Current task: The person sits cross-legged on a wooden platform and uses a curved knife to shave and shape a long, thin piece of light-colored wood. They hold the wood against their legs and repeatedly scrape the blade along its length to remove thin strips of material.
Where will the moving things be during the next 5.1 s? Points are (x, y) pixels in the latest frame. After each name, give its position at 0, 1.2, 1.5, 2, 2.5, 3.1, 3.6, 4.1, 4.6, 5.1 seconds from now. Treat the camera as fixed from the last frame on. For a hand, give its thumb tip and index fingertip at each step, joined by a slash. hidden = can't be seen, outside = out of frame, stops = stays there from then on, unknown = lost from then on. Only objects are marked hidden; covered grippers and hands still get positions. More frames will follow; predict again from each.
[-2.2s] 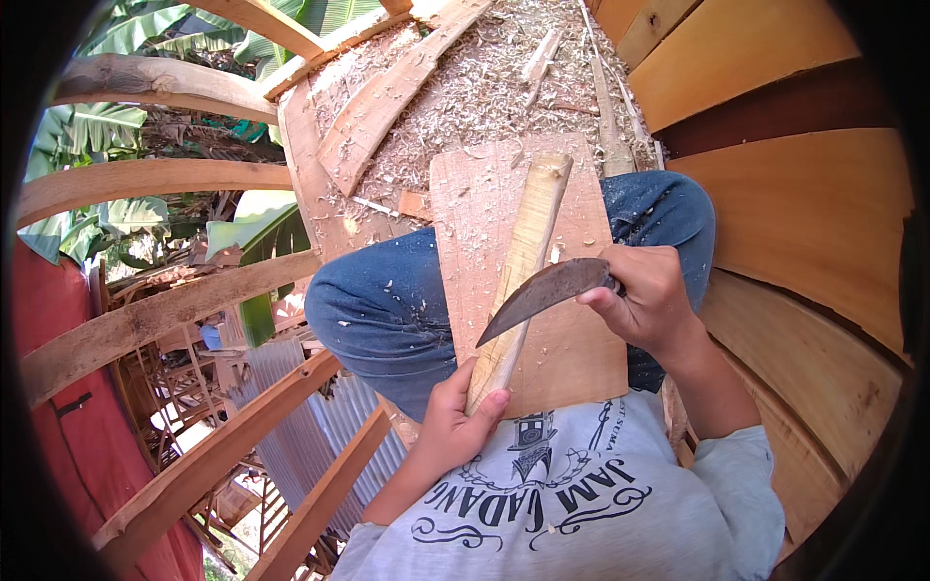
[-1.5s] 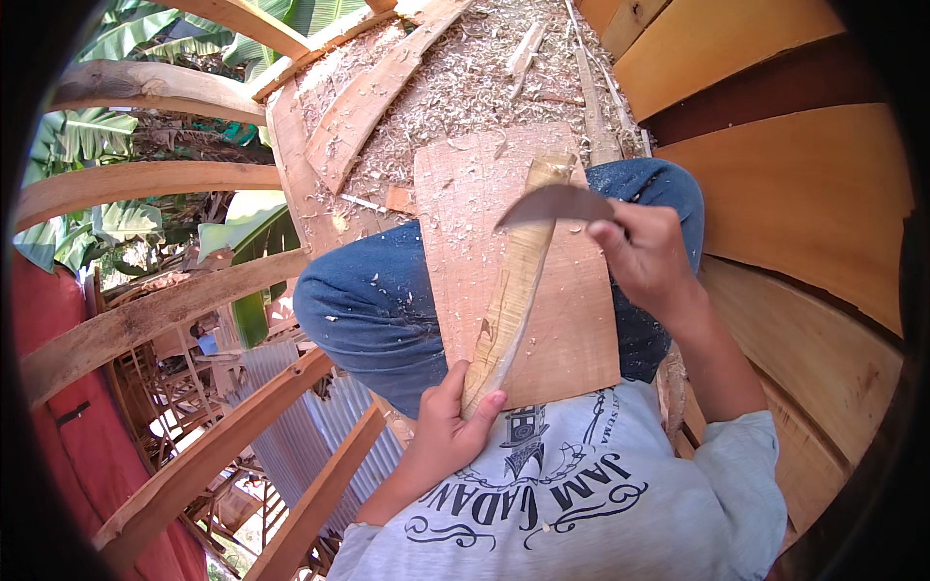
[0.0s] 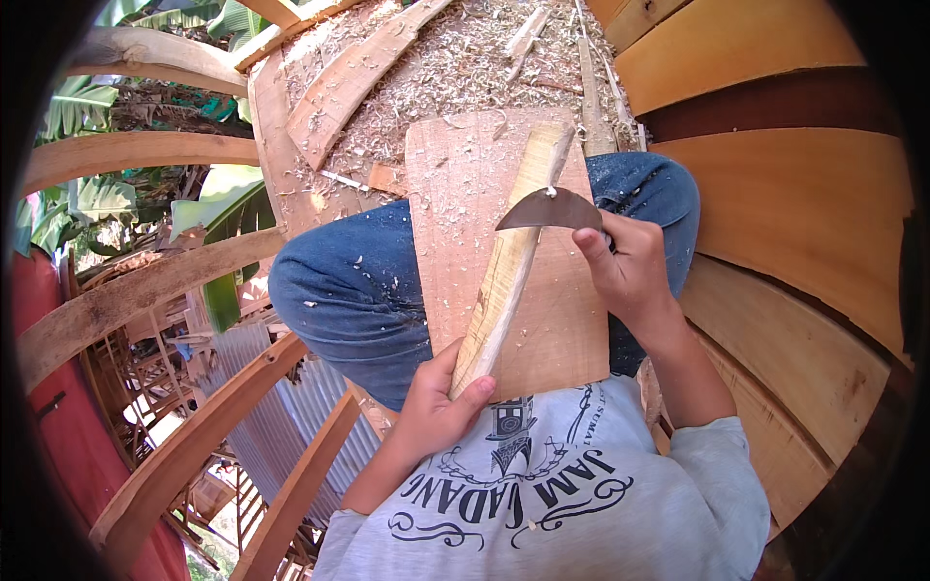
curved knife: (561, 209) (565, 230) (568, 202) (568, 200) (564, 193) (529, 230) (520, 231) (490, 233) (483, 247) (485, 238)
long pale wooden stick: (510, 261) (521, 277) (515, 269) (516, 268) (512, 264) (496, 277) (472, 293) (441, 279) (423, 276) (432, 283)
left hand: (493, 385)/(493, 359) (502, 385)/(496, 364) (498, 388)/(496, 364) (501, 388)/(499, 360) (493, 383)/(495, 350) (479, 386)/(489, 355) (437, 391)/(465, 377) (404, 368)/(404, 377) (397, 365)/(400, 373) (407, 371)/(402, 374)
right hand: (546, 269)/(590, 260) (558, 267)/(588, 255) (548, 283)/(578, 266) (558, 260)/(579, 250) (565, 229)/(586, 240) (540, 256)/(561, 264) (587, 293)/(574, 272) (537, 285)/(541, 244) (532, 309)/(524, 276) (546, 298)/(535, 266)

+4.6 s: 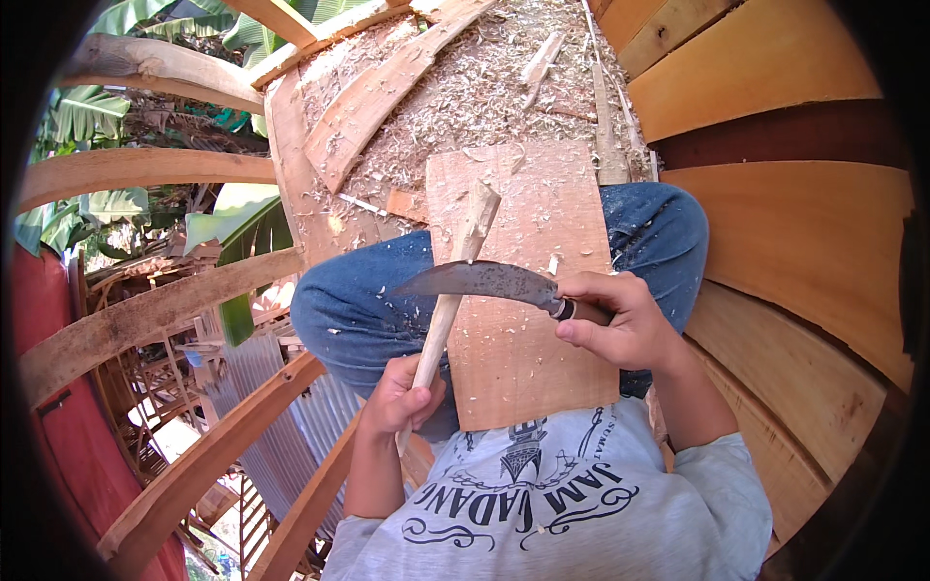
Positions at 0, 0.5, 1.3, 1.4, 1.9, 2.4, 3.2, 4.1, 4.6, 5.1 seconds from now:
curved knife: (506, 282) (509, 274) (517, 244) (496, 274) (513, 238) (514, 256) (482, 326) (520, 229) (495, 272) (523, 233)
long pale wooden stick: (446, 305) (454, 312) (459, 304) stops
left hand: (421, 391)/(421, 396) (430, 397)/(422, 398) (436, 387)/(427, 392) (435, 387)/(425, 392) (441, 390)/(427, 392) (439, 390)/(427, 392) (443, 390)/(428, 390) (445, 391)/(461, 366) (442, 392)/(448, 377) (450, 391)/(436, 387)
right hand: (551, 342)/(544, 310) (565, 332)/(555, 301) (562, 316)/(553, 288) (544, 345)/(535, 314) (560, 316)/(551, 292) (556, 305)/(557, 273) (537, 357)/(524, 329) (565, 302)/(554, 274) (538, 328)/(537, 298) (568, 310)/(556, 284)

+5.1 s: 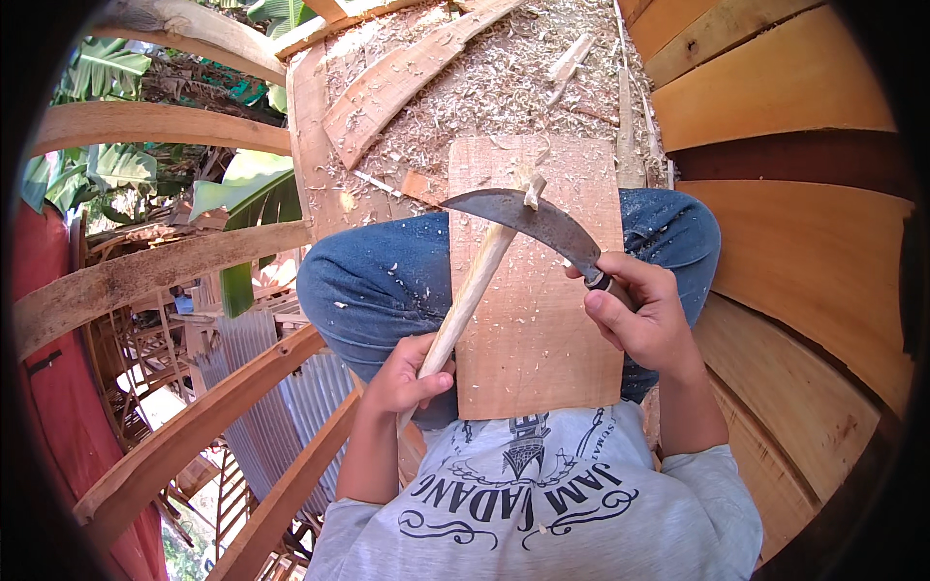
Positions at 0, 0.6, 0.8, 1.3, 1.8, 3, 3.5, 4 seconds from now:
curved knife: (543, 222) (497, 294) (549, 201) (490, 301) (582, 212) (487, 311) (597, 172) (607, 174)
long pale wooden stick: (472, 288) (469, 283) (474, 277) (468, 280) (475, 282) (500, 265) (514, 271) (516, 273)
left hand: (453, 377)/(437, 372) (448, 377)/(461, 354) (457, 371)/(436, 366) (448, 376)/(454, 355) (461, 379)/(467, 344) (471, 360)/(474, 334) (478, 373)/(474, 350) (483, 372)/(471, 348)
right hand: (582, 302)/(571, 276) (548, 338)/(545, 306) (580, 282)/(580, 253) (546, 344)/(542, 309) (602, 297)/(599, 275) (528, 302)/(549, 290) (594, 230)/(607, 244) (614, 212)/(634, 222)

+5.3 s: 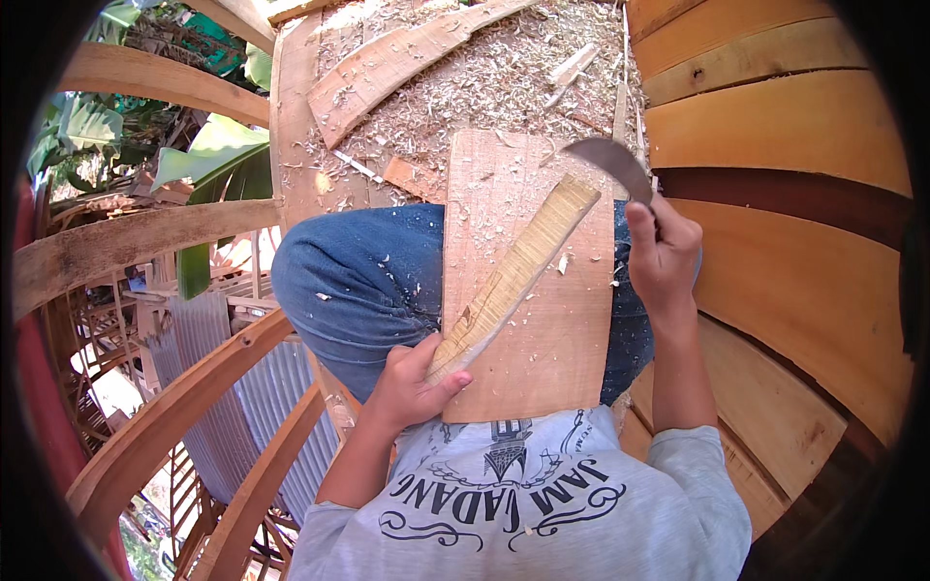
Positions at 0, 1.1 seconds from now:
curved knife: (622, 167) (553, 216)
long pale wooden stick: (510, 279) (492, 270)
right hand: (632, 190)/(634, 210) (563, 249)/(603, 253)

